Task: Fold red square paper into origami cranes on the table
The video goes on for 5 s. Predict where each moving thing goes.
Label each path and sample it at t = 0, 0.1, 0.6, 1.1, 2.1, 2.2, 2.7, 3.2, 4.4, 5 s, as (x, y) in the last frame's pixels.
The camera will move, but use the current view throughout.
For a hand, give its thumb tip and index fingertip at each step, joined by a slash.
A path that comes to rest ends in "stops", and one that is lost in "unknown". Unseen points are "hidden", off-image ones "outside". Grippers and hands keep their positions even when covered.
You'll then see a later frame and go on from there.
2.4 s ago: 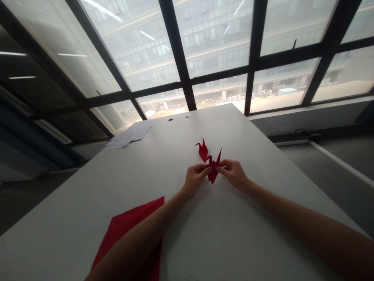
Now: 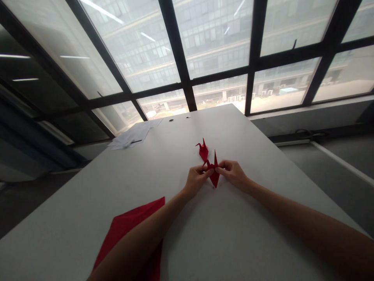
red origami crane: (214, 173) (214, 172) (216, 169) (213, 166) (216, 167) (216, 168) (219, 158) (214, 149) (212, 151) (212, 151)
left hand: (214, 170)/(214, 170) (213, 168)/(213, 168) (214, 169)/(215, 168) (212, 166)/(212, 169) (214, 172)/(210, 156) (213, 171)/(209, 156) (202, 168)/(202, 158) (202, 167)/(203, 160) stops
right hand: (215, 168)/(216, 170) (216, 167)/(218, 169) (217, 164)/(220, 167) (214, 171)/(216, 171) (219, 163)/(219, 163) (219, 163)/(219, 163) (221, 149)/(222, 149) (214, 141)/(217, 142) (214, 145)/(214, 141) (231, 138)/(228, 134)

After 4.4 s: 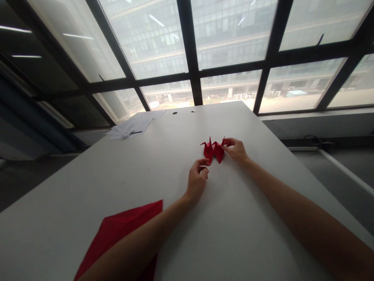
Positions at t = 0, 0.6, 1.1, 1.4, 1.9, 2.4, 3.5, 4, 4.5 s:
red square paper sheet: (123, 238) (123, 238) (123, 238) (123, 238) (210, 223) (243, 199) (237, 200) (235, 198) (235, 195)
left hand: (207, 170)/(209, 162) (208, 168)/(210, 162) (257, 154)/(266, 150) (195, 197)/(201, 194) (207, 252)/(213, 214) (240, 213)/(242, 182) (231, 209)/(231, 181) (219, 196)/(225, 189) (221, 200)/(223, 188)
right hand: (222, 146)/(222, 141) (242, 140)/(239, 135) (246, 174)/(242, 177) (237, 200)/(229, 202) (240, 199)/(229, 198) (247, 188)/(238, 178) (240, 200)/(235, 177) (250, 197)/(239, 192) (257, 186)/(251, 176)

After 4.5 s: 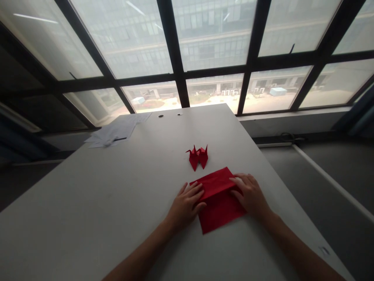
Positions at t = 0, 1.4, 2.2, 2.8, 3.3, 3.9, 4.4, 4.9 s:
red square paper sheet: (217, 197) (225, 204) (220, 212) (221, 208) (221, 208) (222, 207) (222, 203) (220, 202)
left hand: (205, 203)/(207, 192) (206, 211)/(210, 189) (213, 213)/(215, 199) (211, 211)/(215, 194) (212, 210)/(216, 202) (208, 206)/(212, 198) (205, 200)/(205, 202) (210, 209)/(210, 210)
right hand: (235, 188)/(230, 180) (234, 206)/(228, 188) (230, 209)/(224, 201) (234, 207)/(225, 191) (228, 223)/(215, 200) (231, 212)/(222, 196) (238, 196)/(236, 199) (231, 207)/(226, 193)

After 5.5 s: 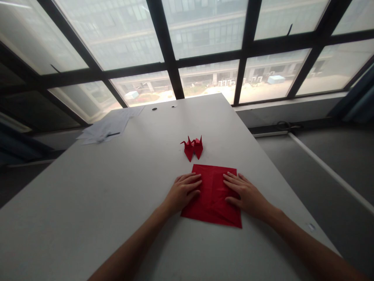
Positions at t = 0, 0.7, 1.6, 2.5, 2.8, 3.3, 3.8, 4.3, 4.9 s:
left hand: (200, 191)/(204, 182) (198, 187)/(200, 188) (200, 189)/(200, 191) (199, 189)/(200, 191) (201, 192)/(206, 191) (203, 200)/(206, 180) (200, 190)/(204, 188) (205, 197)/(207, 198) (205, 199)/(207, 198)
right hand: (228, 198)/(221, 181) (224, 197)/(220, 184) (231, 183)/(230, 187) (235, 181)/(231, 175) (226, 194)/(221, 183) (229, 195)/(222, 180) (232, 186)/(226, 186) (228, 189)/(221, 190) (228, 189)/(221, 189)

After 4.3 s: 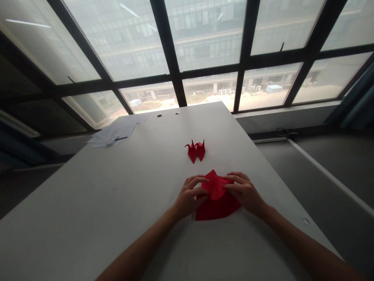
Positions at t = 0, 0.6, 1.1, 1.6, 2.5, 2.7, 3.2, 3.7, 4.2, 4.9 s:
red square paper sheet: (216, 196) (216, 194) (216, 195) (216, 193) (215, 182) (214, 186) (222, 190) (221, 190) (219, 189) (221, 207)
left hand: (208, 195)/(210, 195) (208, 196)/(210, 195) (208, 194)/(212, 194) (206, 191)/(212, 182) (211, 196)/(209, 182) (209, 194)/(207, 186) (208, 195)/(210, 185) (205, 189)/(207, 189) (202, 185)/(204, 187) (213, 207)/(212, 207)
right hand: (229, 187)/(222, 188) (229, 186)/(222, 187) (228, 188)/(222, 188) (228, 187)/(222, 186) (227, 188)/(223, 188) (225, 192)/(224, 193) (233, 185)/(228, 180) (231, 185)/(230, 188) (236, 180)/(234, 183) (232, 186)/(227, 190)

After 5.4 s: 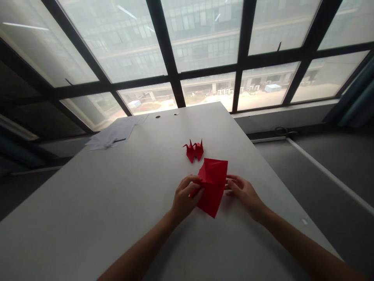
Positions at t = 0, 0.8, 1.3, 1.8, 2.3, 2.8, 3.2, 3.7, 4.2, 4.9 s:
red square paper sheet: (212, 185) (213, 195) (215, 199) (220, 200) (221, 200) (213, 192) (211, 192) (210, 190) (213, 187) (214, 180)
left hand: (201, 188)/(201, 191) (207, 194)/(206, 193) (211, 202)/(211, 194) (214, 193)/(214, 186) (214, 199)/(222, 187) (218, 206)/(211, 181) (216, 205)/(210, 181) (209, 195)/(208, 177) (210, 197)/(208, 177) (215, 202)/(217, 185)
right hand: (228, 180)/(225, 176) (221, 192)/(217, 191) (220, 198)/(217, 199) (225, 187)/(223, 181) (224, 190)/(221, 180) (220, 200)/(213, 185) (213, 198)/(209, 181) (218, 192)/(206, 177) (220, 182)/(213, 168) (218, 183)/(215, 172)

